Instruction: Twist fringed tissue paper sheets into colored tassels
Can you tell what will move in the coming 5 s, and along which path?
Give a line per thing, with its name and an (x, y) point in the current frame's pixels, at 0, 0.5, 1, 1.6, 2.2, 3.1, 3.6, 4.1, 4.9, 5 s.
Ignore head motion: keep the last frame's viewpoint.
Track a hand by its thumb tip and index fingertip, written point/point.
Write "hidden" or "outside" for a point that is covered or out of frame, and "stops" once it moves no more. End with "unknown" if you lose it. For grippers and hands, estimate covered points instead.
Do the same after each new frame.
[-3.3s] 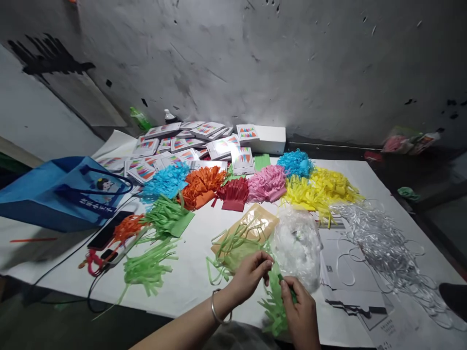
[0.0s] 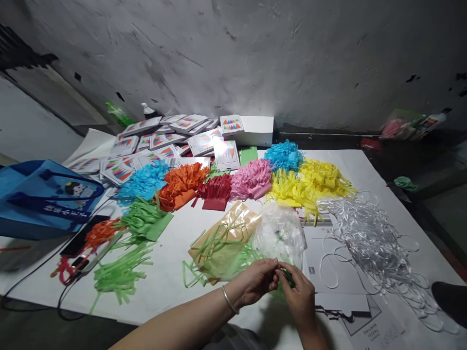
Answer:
right hand: (281, 271)/(278, 267) (283, 269)/(279, 263) (281, 268)/(278, 265) (283, 271)/(279, 270) (281, 272)/(276, 276) (281, 276)/(275, 268) (285, 277)/(275, 269) (284, 276)/(278, 267) (291, 267)/(288, 263) (291, 267)/(288, 263)

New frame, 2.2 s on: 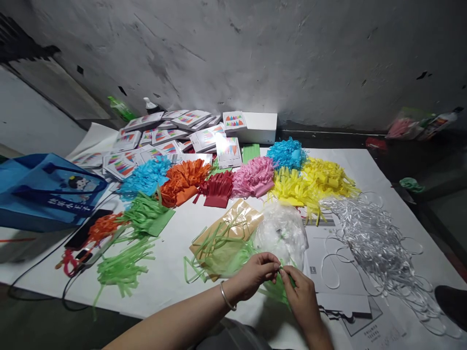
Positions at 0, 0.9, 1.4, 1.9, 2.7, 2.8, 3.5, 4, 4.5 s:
green tissue paper tassel: (276, 272) (277, 276) (277, 275) (279, 277) (280, 276) (281, 278) (255, 285) (213, 292) (181, 306)
left hand: (283, 266)/(280, 267) (280, 273)/(278, 263) (281, 272)/(279, 266) (279, 264)/(280, 266) (285, 251)/(285, 242) (289, 251)/(288, 242) (257, 285)/(254, 275) (205, 309)/(208, 298) (165, 333)/(175, 322)
right hand: (282, 271)/(277, 275) (282, 276)/(277, 267) (287, 276)/(276, 268) (286, 275)/(279, 266) (292, 266)/(290, 262) (293, 267)/(290, 262) (262, 291)/(257, 299) (214, 314)/(209, 320) (179, 332)/(177, 344)

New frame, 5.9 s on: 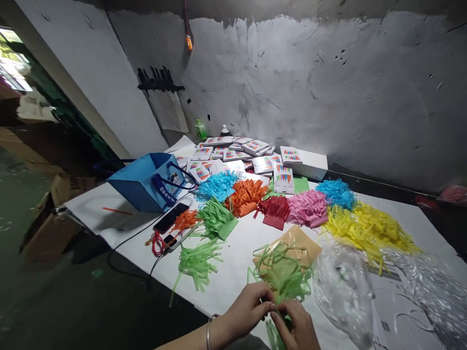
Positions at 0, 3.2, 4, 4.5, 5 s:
green tissue paper tassel: (283, 287) (411, 259) stops
yellow fringed tissue sheet: hidden (356, 213) (287, 288) (283, 306) (281, 309)
left hand: (278, 307)/(271, 308) (290, 236)/(284, 223) (285, 270)/(294, 267) (285, 281)/(290, 285) (284, 279)/(291, 285)
right hand: (274, 314)/(273, 315) (368, 219)/(359, 219) (292, 276)/(284, 273) (284, 288)/(291, 291) (286, 290)/(282, 279)

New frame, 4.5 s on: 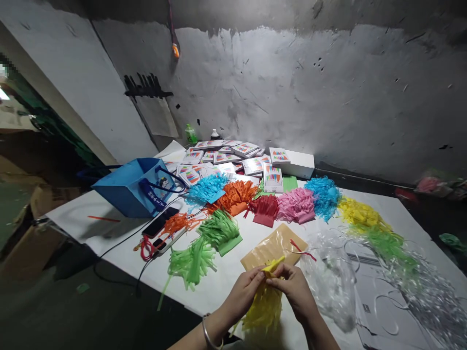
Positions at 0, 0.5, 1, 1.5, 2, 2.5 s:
left hand: (267, 271)/(274, 275) (267, 269)/(274, 275) (270, 269)/(270, 288) (269, 261)/(264, 282) stops
right hand: (267, 278)/(275, 281) (269, 280)/(265, 271) (268, 276)/(278, 284) (275, 278)/(271, 282) (275, 276)/(275, 284) (274, 283)/(274, 285)

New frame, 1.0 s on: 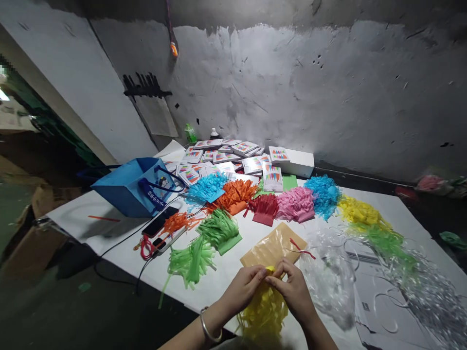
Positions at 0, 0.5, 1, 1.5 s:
right hand: (266, 275)/(277, 283) (273, 276)/(269, 281) (273, 275)/(273, 283) (272, 282)/(272, 284)

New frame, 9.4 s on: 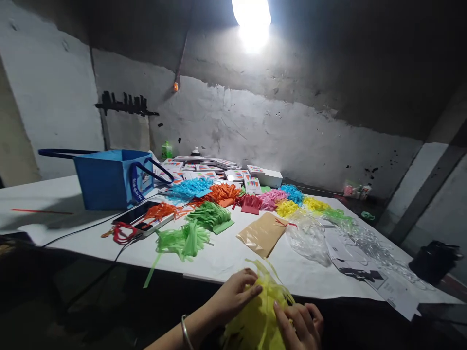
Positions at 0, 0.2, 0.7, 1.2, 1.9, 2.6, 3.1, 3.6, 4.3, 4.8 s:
yellow fringed tissue sheet: (261, 313) (264, 306) (273, 275) (276, 269) (277, 266) (269, 269) (265, 269) (261, 270) (261, 268) (260, 277)
left hand: (262, 285)/(259, 294) (267, 301)/(266, 279) (260, 272)/(258, 265) (281, 268)/(292, 280) (249, 247)/(252, 240) (263, 284)/(268, 281) (256, 284)/(260, 279) (249, 261)/(249, 268) (257, 270)/(259, 269) (250, 263)/(249, 268)
right hand: (292, 320)/(275, 308) (290, 313)/(276, 295) (294, 286)/(285, 273) (295, 274)/(291, 257) (298, 280)/(288, 268) (335, 282)/(331, 272) (279, 277)/(272, 276) (272, 261)/(272, 269) (267, 266)/(261, 267) (270, 266)/(270, 271)

